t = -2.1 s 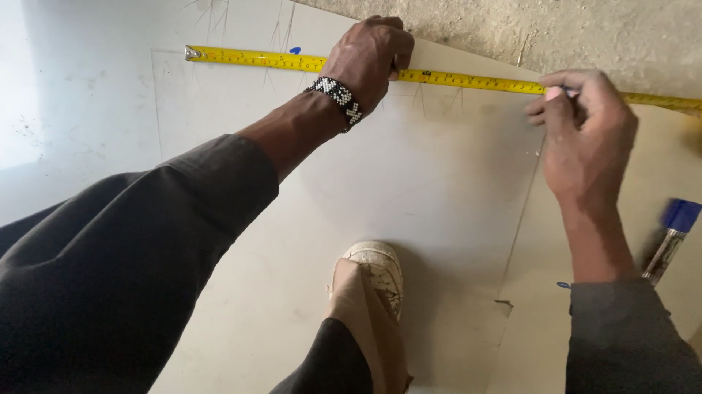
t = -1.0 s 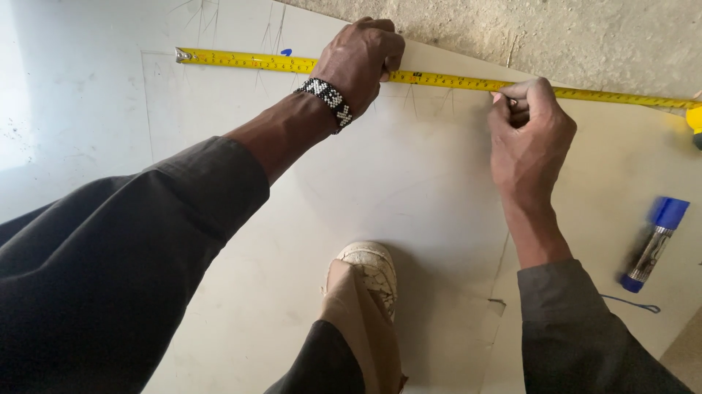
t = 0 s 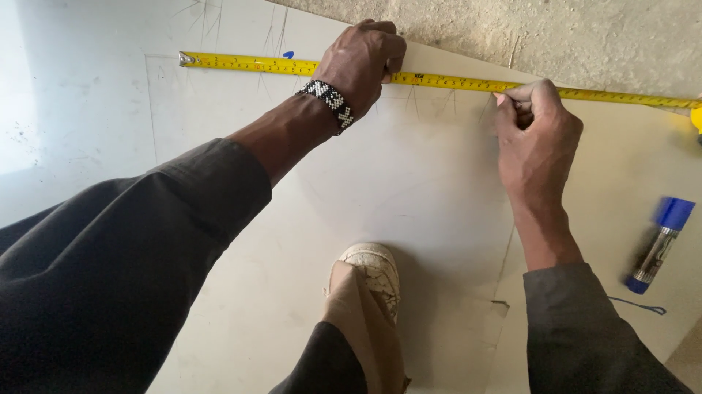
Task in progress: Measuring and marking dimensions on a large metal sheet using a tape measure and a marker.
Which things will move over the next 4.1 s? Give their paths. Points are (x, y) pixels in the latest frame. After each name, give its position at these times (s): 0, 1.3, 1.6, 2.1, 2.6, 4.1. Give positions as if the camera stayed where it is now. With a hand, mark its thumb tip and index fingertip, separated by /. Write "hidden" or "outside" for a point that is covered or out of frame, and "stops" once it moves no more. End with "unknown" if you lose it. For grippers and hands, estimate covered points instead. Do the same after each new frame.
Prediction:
yellow tape measure: (418, 80) (417, 79) (417, 79) (417, 81) (415, 77) (404, 61)
short blue pencil: (510, 100) (482, 136) (475, 141) (470, 147) (493, 123) hidden
left hand: (373, 65)/(386, 77) (372, 65)/(386, 77) (374, 67)/(386, 77) (377, 68)/(388, 76) (379, 66)/(385, 74) (364, 53)/(372, 58)
right hand: (503, 97)/(509, 109) (488, 130)/(479, 140) (479, 137)/(476, 144) (474, 144)/(470, 149) (502, 121)/(490, 122) (486, 135)/(492, 93)

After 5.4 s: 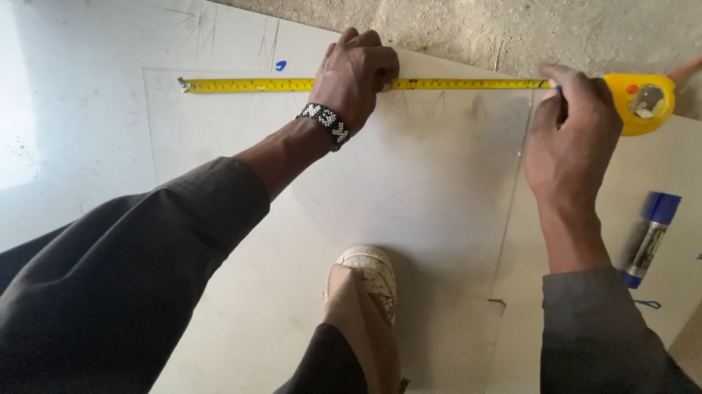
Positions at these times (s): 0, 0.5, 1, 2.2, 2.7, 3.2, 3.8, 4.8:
yellow tape measure: (412, 84) (403, 82) (406, 83) (407, 83) (406, 85) (406, 84) (406, 83) (480, 79)
short blue pencil: (557, 89) (557, 91) (561, 94) (505, 101) (500, 100) (505, 101) (516, 121) (577, 91)
left hand: (374, 73)/(387, 85) (362, 75)/(378, 82) (369, 74)/(381, 81) (371, 74)/(384, 84) (372, 76)/(383, 83) (370, 75)/(381, 83) (372, 76)/(384, 82) (464, 85)/(472, 73)
right hand: (554, 92)/(543, 66) (559, 94)/(547, 73) (566, 98)/(548, 77) (493, 95)/(503, 98) (487, 96)/(495, 100) (489, 95)/(495, 100) (507, 117)/(504, 122) (567, 94)/(571, 83)

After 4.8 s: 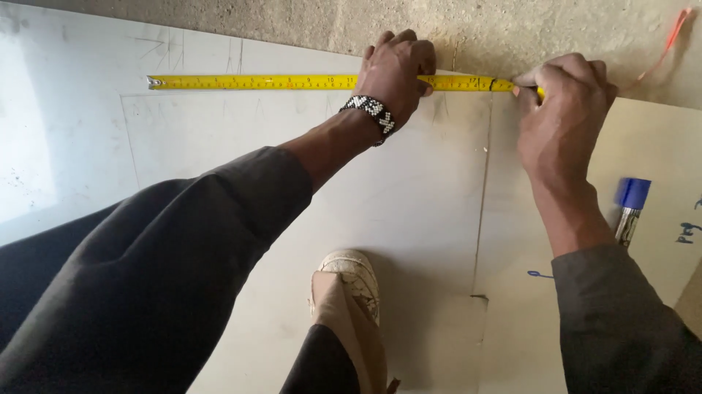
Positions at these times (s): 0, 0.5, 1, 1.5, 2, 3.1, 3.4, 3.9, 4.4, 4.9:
short blue pencil: (529, 88) (534, 89) (525, 97) (515, 107) (497, 103) (473, 102) (474, 100) (471, 109) (474, 104) (519, 106)
right hand: (521, 91)/(521, 80) (528, 93)/(523, 85) (527, 86)/(536, 59) (501, 105)/(507, 107) (486, 101)/(493, 106) (462, 99)/(469, 111) (466, 97)/(470, 111) (465, 110)/(467, 125) (463, 104)/(472, 108) (513, 105)/(509, 110)

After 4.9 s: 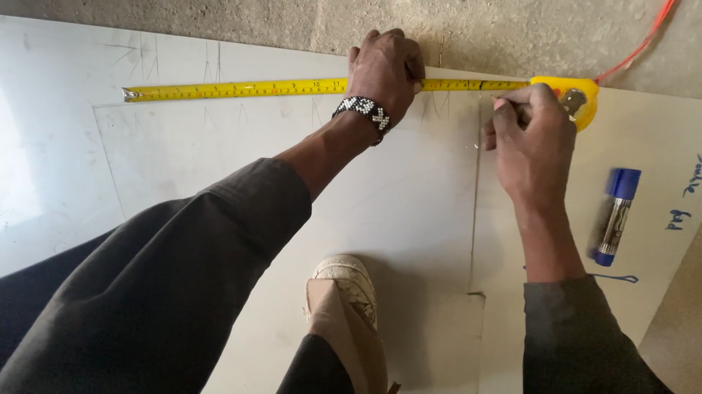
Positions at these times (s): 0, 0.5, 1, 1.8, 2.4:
short blue pencil: (508, 103) (487, 99) (479, 98) (480, 97) (540, 110)
right hand: (502, 102)/(498, 107) (474, 96)/(479, 104) (468, 94)/(473, 110) (470, 93)/(475, 104) (541, 115)/(528, 110)

